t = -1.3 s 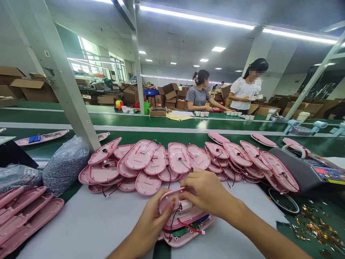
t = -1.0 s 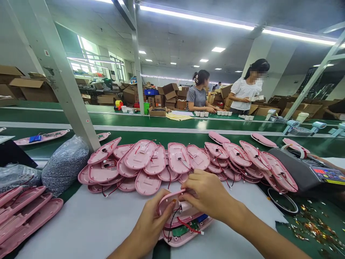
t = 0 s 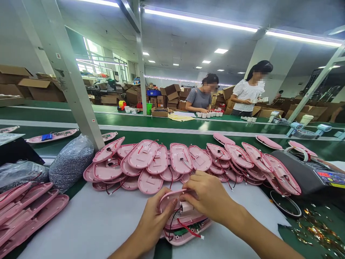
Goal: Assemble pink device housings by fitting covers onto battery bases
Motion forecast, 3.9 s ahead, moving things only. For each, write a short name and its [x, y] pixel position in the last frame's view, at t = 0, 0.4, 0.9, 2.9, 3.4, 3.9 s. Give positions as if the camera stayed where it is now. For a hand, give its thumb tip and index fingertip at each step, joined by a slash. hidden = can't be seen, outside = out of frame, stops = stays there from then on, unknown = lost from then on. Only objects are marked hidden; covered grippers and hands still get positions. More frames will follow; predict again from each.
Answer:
pink cover with wires: [182, 206] [183, 207] [182, 207] [190, 183] [186, 182] [181, 186]
strip of amber tape: hidden hidden hidden [180, 186] [179, 194] [168, 207]
right hand: [183, 195]/[185, 193] [184, 196]/[186, 194] [183, 198]/[185, 194] [183, 188]/[179, 186] [178, 195]/[180, 198] [173, 203]/[172, 208]

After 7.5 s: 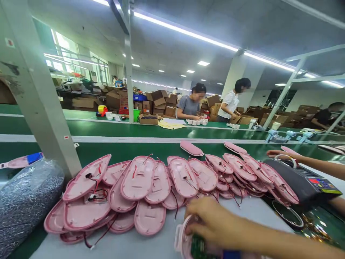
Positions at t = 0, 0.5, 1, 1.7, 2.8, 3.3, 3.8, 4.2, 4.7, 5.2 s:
pink cover with wires: [183, 176] [185, 170] [204, 161] [228, 216] hidden hidden hidden [209, 222] stops
pink base with battery and circuit board: [210, 246] outside stops
strip of amber tape: hidden hidden hidden hidden hidden hidden [276, 191] [239, 212] [201, 232] [202, 233]
right hand: [186, 225]/[188, 223] [190, 151]/[186, 144] [213, 149]/[212, 147] [254, 218]/[248, 199] [262, 194]/[252, 187] [327, 187]/[323, 189] [286, 193]/[281, 198] [204, 222]/[206, 226] [205, 222]/[206, 226] [209, 222]/[209, 227]

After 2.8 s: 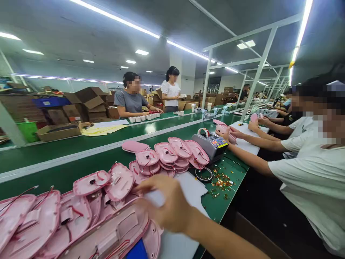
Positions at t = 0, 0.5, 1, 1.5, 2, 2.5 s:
strip of amber tape: hidden hidden [159, 188] [126, 233] outside outside
right hand: [146, 199]/[145, 192] [224, 151]/[223, 153] [163, 188]/[166, 191] outside outside outside

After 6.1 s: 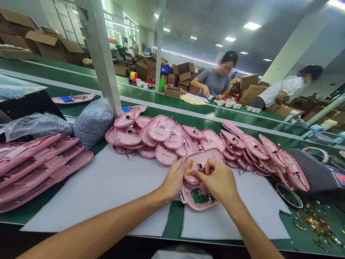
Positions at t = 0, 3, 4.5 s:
pink cover with wires: [203, 165] [229, 115] [229, 115]
pink cover with wires: [212, 140] [212, 140] [245, 189]
right hand: [193, 171]/[208, 177] [187, 173]/[184, 172] [250, 177]/[249, 179]

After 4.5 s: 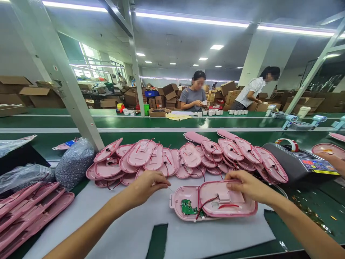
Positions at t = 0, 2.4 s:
right hand: [227, 185]/[228, 187] [318, 177]/[317, 179]

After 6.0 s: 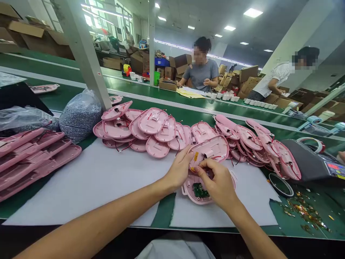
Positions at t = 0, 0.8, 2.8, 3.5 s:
pink cover with wires: [208, 153] [207, 154] hidden [167, 101]
pink base with battery and circuit board: [113, 100] [113, 100] [118, 110] [179, 111]
right hand: [197, 168]/[198, 172] [200, 162]/[210, 168] [124, 107]/[129, 111] [175, 103]/[178, 107]

